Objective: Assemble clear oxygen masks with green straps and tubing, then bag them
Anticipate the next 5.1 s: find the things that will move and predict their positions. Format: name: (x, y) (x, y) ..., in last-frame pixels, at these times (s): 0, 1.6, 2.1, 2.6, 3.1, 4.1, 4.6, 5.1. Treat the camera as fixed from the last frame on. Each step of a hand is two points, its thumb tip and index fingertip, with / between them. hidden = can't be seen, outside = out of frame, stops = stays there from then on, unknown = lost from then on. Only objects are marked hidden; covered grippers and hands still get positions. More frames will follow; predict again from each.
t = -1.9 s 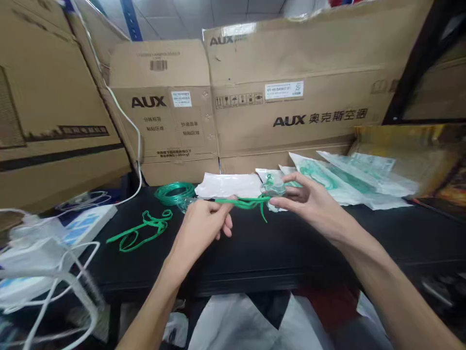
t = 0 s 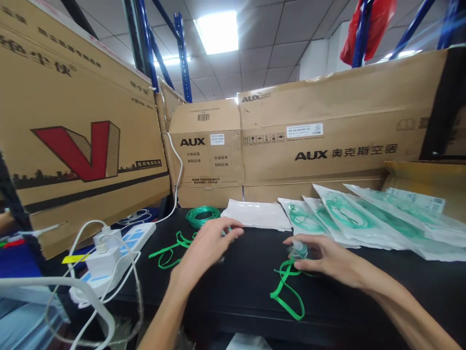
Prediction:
clear oxygen mask with green strap: (297, 251) (297, 252) (340, 258) (349, 258) (349, 258) (349, 258) (349, 258) (323, 224)
coil of green tubing: (203, 214) (202, 192) (272, 258) (272, 263) (274, 268) (277, 257) (275, 266) (273, 266)
left hand: (241, 228)/(242, 227) (197, 180)/(196, 181) (280, 278)/(281, 276) (252, 239)/(256, 239) (251, 240)/(249, 243) (273, 270)/(273, 270) (274, 275)/(277, 272) (271, 264)/(273, 260)
right hand: (293, 264)/(284, 244) (294, 265)/(283, 252) (339, 269)/(324, 245) (316, 246)/(307, 248) unknown

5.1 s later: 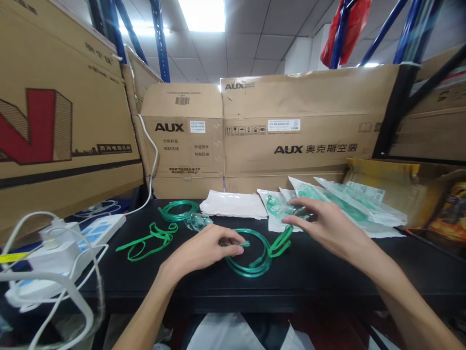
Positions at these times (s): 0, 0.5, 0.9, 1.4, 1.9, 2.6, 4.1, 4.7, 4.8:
clear oxygen mask with green strap: (293, 211) (277, 240) (266, 244) (266, 239) (267, 236) (264, 242) (267, 238) stops
coil of green tubing: (248, 252) (248, 256) (248, 255) (248, 256) (247, 251) (246, 248) (242, 238) stops
left hand: (246, 250)/(248, 246) (251, 243)/(253, 243) (249, 241)/(253, 241) (253, 237)/(253, 245) (255, 237)/(258, 236) (255, 235)/(258, 232) (257, 235)/(260, 237) (261, 235)/(262, 242) (261, 235)/(262, 244)
right hand: (283, 220)/(286, 211) (267, 247)/(270, 232) (260, 247)/(261, 238) (261, 246)/(261, 231) (264, 241)/(262, 225) (264, 239)/(273, 249) (265, 237)/(264, 234) (269, 237)/(266, 228) (271, 236)/(267, 227)

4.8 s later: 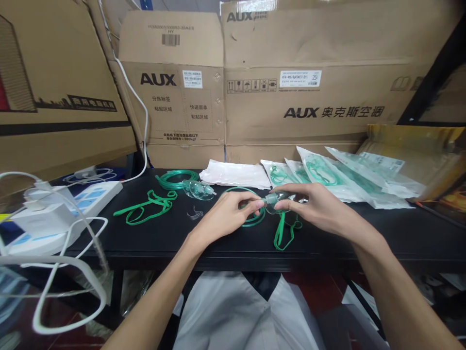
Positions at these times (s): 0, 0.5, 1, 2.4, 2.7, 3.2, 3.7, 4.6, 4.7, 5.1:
clear oxygen mask with green strap: (275, 201) (276, 204) (275, 206) (275, 206) (274, 201) (275, 206) (275, 211) (238, 177) (234, 176) (236, 183)
coil of green tubing: (243, 206) (242, 204) (241, 202) (242, 205) (239, 207) (254, 249) (256, 276) (278, 201) (268, 194) (251, 202)
left hand: (265, 201)/(265, 211) (262, 200)/(265, 200) (255, 199)/(264, 202) (262, 212)/(261, 214) (244, 218)/(244, 214) (267, 227)/(272, 224) (268, 223)/(273, 196) (243, 174)/(251, 173) (241, 172)/(248, 170) (243, 176)/(250, 175)
right hand: (275, 203)/(270, 194) (276, 201)/(288, 216) (274, 200)/(290, 216) (277, 210)/(271, 202) (281, 200)/(273, 185) unknown

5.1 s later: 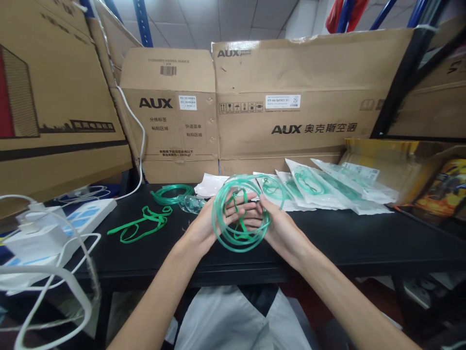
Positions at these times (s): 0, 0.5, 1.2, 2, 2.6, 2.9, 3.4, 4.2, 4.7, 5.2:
clear oxygen mask with green strap: (229, 197) (219, 187) (239, 202) (254, 196) (299, 175) (295, 174) (296, 175) (313, 161) (325, 153) (328, 147)
coil of green tubing: (244, 214) (271, 216) (271, 227) (277, 224) (304, 204) (303, 204) (301, 205) (317, 198) (326, 202) (325, 210)
white and clear packaging bag: (217, 186) (217, 186) (217, 186) (217, 186) (217, 186) (234, 185) (233, 185) (261, 214) (258, 214) (253, 212)
left hand: (236, 190)/(242, 189) (227, 192)/(229, 187) (249, 209)/(244, 202) (247, 218)/(243, 193) (254, 198)/(251, 191) (256, 196)/(251, 191) (255, 194)/(250, 189) (230, 237)/(253, 242) (254, 247)/(252, 237) (248, 250)/(250, 237)
right hand: (260, 193)/(259, 211) (277, 188)/(284, 196) (273, 190)/(267, 191) (276, 189)/(276, 202) (311, 171)/(320, 188) (310, 171)/(311, 186) (308, 172)/(315, 190) (336, 161)/(324, 171) (350, 154)/(341, 172) (349, 154)/(336, 170)

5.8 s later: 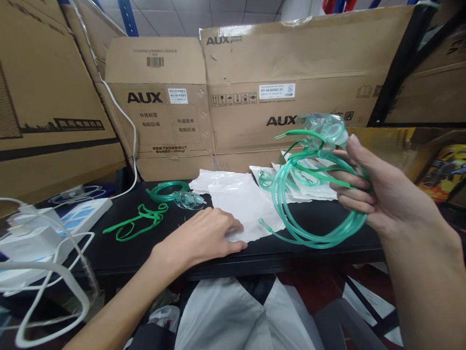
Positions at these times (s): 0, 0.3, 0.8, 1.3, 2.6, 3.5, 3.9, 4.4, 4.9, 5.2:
clear oxygen mask with green strap: (326, 130) (330, 127) (324, 129) (279, 173) (267, 208) (270, 210) (265, 206) (251, 204) (243, 203) (244, 203)
coil of green tubing: (320, 199) (324, 198) (321, 206) (284, 218) (278, 256) (289, 249) (281, 246) (282, 247) (272, 234) (271, 228)
white and clear packaging bag: (244, 208) (245, 208) (242, 209) (243, 208) (235, 195) (238, 200) (246, 201) (244, 203) (243, 207) (246, 208)
left hand: (245, 242)/(244, 231) (250, 237)/(244, 234) (251, 223)/(244, 229) (248, 212)/(247, 224) (262, 213)/(271, 204) (262, 209)/(270, 202) (271, 212)/(281, 207) (256, 219)/(269, 204) (269, 212)/(277, 208) (272, 212)/(279, 208)
right hand: (348, 139)/(334, 159) (353, 137)/(340, 158) (346, 140)/(336, 161) (300, 173)/(293, 188) (272, 206)/(291, 231) (279, 210)/(294, 222) (273, 206)/(282, 220) (297, 237)/(293, 212) (287, 222)/(275, 217) (290, 236)/(277, 227)

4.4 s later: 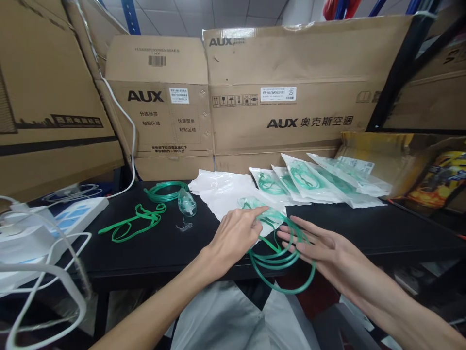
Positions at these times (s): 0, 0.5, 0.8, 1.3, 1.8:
clear oxygen mask with green strap: (251, 206) (243, 205) (244, 205) (240, 201) (232, 202)
coil of green tubing: (282, 251) (272, 237) (271, 231) (255, 213) (248, 222)
white and clear packaging bag: (244, 205) (243, 209) (247, 211) (254, 217) (250, 227)
left hand: (256, 222)/(269, 207) (269, 214)/(277, 211) (273, 215)/(280, 211) (289, 227)/(296, 217) (296, 309)/(284, 245)
right hand: (297, 241)/(293, 215) (288, 225)/(275, 220) (290, 239)/(277, 230) (267, 229)/(261, 230) (297, 243)/(290, 258)

